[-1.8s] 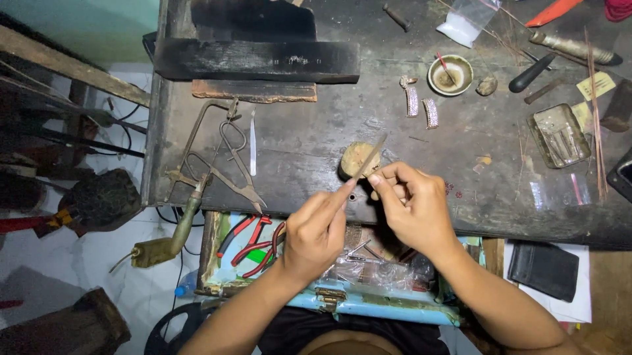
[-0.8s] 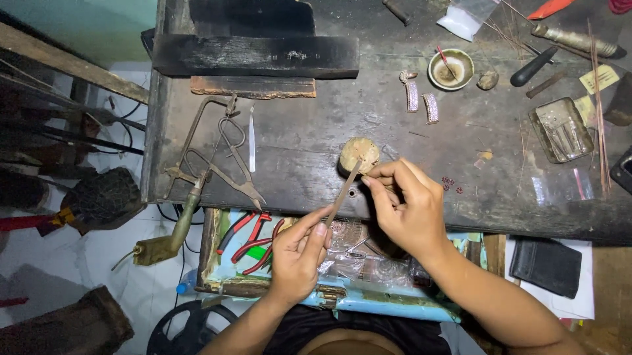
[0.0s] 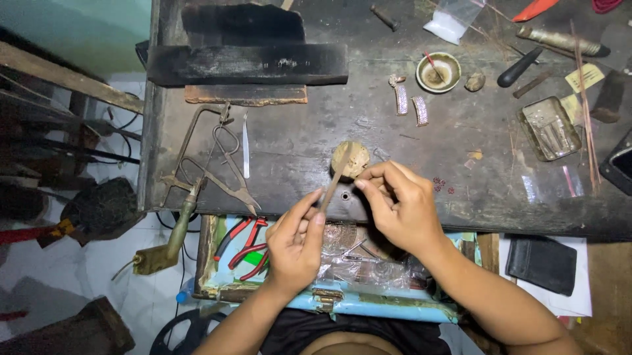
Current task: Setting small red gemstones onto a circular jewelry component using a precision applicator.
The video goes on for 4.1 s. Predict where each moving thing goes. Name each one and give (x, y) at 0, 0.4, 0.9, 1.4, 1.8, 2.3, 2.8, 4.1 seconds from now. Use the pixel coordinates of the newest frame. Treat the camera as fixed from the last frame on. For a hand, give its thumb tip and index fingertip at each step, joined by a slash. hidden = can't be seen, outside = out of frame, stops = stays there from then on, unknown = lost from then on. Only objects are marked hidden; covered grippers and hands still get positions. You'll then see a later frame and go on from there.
flat metal hand file: (334, 181) (328, 201) (310, 212) (320, 221) (321, 221) (349, 202) (356, 201) (326, 182)
thin metal applicator pin: (355, 178) (338, 223) (402, 216) (410, 188) (408, 186) (409, 186) (361, 216) (348, 210)
left hand: (318, 216)/(320, 194) (333, 226)/(337, 221) (313, 239)/(319, 234) (321, 242)/(326, 223) (322, 244)/(329, 227) (354, 228)/(353, 219) (355, 215)/(357, 218) (338, 210)/(342, 203)
right hand: (362, 179)/(362, 182) (343, 223)/(342, 226) (407, 217)/(404, 218) (417, 195)/(414, 187) (417, 194)/(411, 186) (417, 192)/(412, 186) (371, 217)/(361, 214) (355, 210)/(353, 210)

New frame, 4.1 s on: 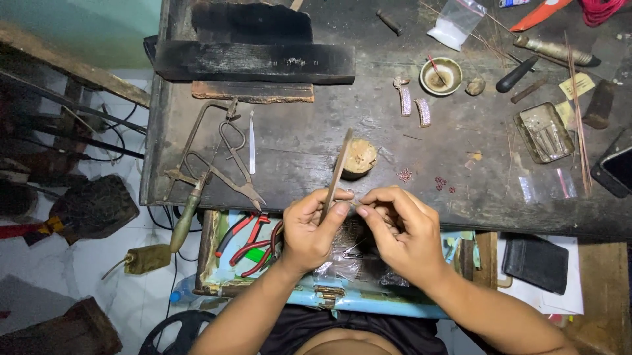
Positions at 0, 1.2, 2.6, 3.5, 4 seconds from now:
flat metal hand file: (336, 177) (338, 183) (339, 180) (338, 180) (338, 194)
thin metal applicator pin: (357, 204) (356, 211) (356, 213) (356, 213) (364, 173)
left hand: (347, 204)/(351, 198) (346, 206)/(355, 208) (353, 212)/(353, 206) (352, 210)/(352, 205) (325, 220)/(334, 192)
right hand: (364, 204)/(363, 204) (365, 212)/(366, 212) (362, 210)/(359, 216) (362, 209)/(358, 213) (370, 177)/(368, 173)

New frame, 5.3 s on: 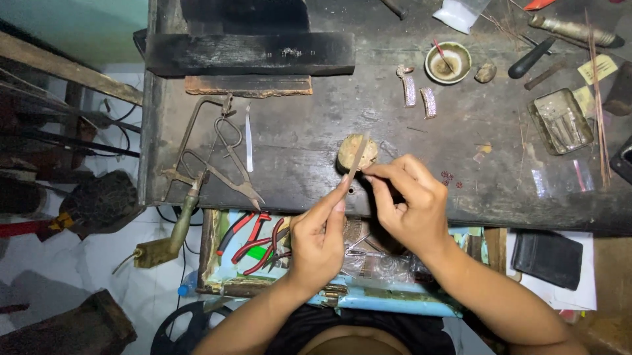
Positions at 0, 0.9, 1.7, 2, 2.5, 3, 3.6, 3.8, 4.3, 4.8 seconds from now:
flat metal hand file: (352, 174) (346, 184) (343, 192) (350, 181) (332, 176) (346, 201) (251, 145) stops
thin metal applicator pin: (363, 173) (363, 173) (363, 173) (362, 174) (351, 199) (438, 136) (424, 137) (422, 138) (423, 139) (420, 154)
left hand: (336, 203)/(347, 178) (335, 217)/(340, 191) (331, 225)/(341, 204) (337, 211)/(347, 190) (341, 197)/(344, 198) (331, 225)/(338, 225) (257, 156)/(277, 143) (254, 157)/(269, 136) stops
right hand: (372, 172)/(365, 173) (370, 175)/(367, 171) (371, 172)/(366, 174) (370, 174)/(366, 175) (358, 198)/(353, 200) (446, 138)/(442, 134) (428, 142)/(426, 136) (428, 144)/(426, 137) (431, 143)/(426, 136) (430, 157)/(427, 151)

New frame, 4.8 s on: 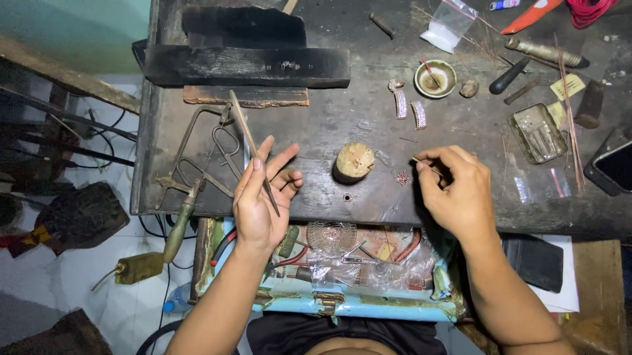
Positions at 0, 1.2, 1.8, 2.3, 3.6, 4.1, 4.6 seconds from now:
flat metal hand file: (254, 152) (260, 154) (261, 154) (262, 154) (267, 156) (328, 187) (339, 188)
thin metal applicator pin: (415, 161) (413, 175) (410, 176) (411, 175) (412, 162) (366, 206) (355, 212)
left hand: (258, 162)/(270, 140) (262, 161)/(281, 143) (262, 162)/(281, 143) (263, 162)/(281, 143) (268, 163)/(290, 148) (345, 207)/(344, 192) (353, 210)/(354, 202)
right hand: (424, 164)/(421, 158) (424, 178)/(417, 171) (418, 183)/(413, 172) (419, 180)/(414, 171) (422, 165)/(415, 161) (374, 205)/(367, 204) (363, 211)/(357, 209)

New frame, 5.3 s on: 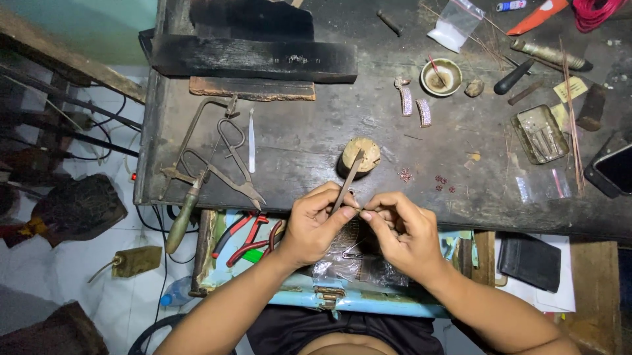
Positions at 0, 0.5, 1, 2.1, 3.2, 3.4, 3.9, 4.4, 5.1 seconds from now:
flat metal hand file: (344, 189) (330, 170) (337, 203) (353, 180) (346, 194) (349, 182) (354, 173) (346, 161) (342, 204)
thin metal applicator pin: (359, 210) (367, 190) (366, 172) (368, 173) (368, 173) (369, 173) (369, 172) (367, 177) (413, 173)
left hand: (357, 206)/(358, 205) (334, 192)/(344, 171) (324, 233)/(328, 203) (338, 212)/(349, 190) (327, 227)/(338, 206) (333, 214)/(344, 192) (337, 205)/(351, 185) (340, 197)/(349, 178) (344, 237)/(347, 226)
right hand: (367, 209)/(367, 208) (377, 191)/(372, 189) (374, 174)/(371, 171) (376, 171)/(369, 172) (374, 176)/(379, 179) (375, 176)/(378, 180) (375, 174)/(375, 181) (375, 176)/(368, 186) (420, 173)/(418, 174)

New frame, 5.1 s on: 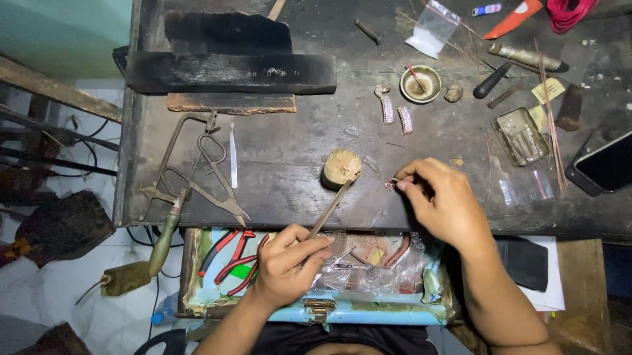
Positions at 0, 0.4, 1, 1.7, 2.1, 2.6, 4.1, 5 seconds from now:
flat metal hand file: (325, 216) (305, 209) (303, 212) (333, 181) (330, 176) (326, 173) (312, 192) (329, 205)
thin metal applicator pin: (396, 180) (400, 182) (402, 181) (350, 218) (345, 220) (342, 217) (348, 196) (349, 185)
left hand: (328, 249)/(331, 239) (313, 241)/(317, 224) (314, 240)/(317, 224) (344, 217)/(346, 211) (335, 215)/(340, 214) (337, 211)/(339, 210) (306, 224)/(305, 189) (316, 242)/(322, 219)
right hand: (402, 181)/(401, 181) (409, 184)/(405, 183) (412, 183)/(405, 182) (353, 221)/(355, 217) (352, 222)/(346, 218) (351, 218)/(342, 218) (356, 196)/(355, 194) (358, 186)/(351, 181)

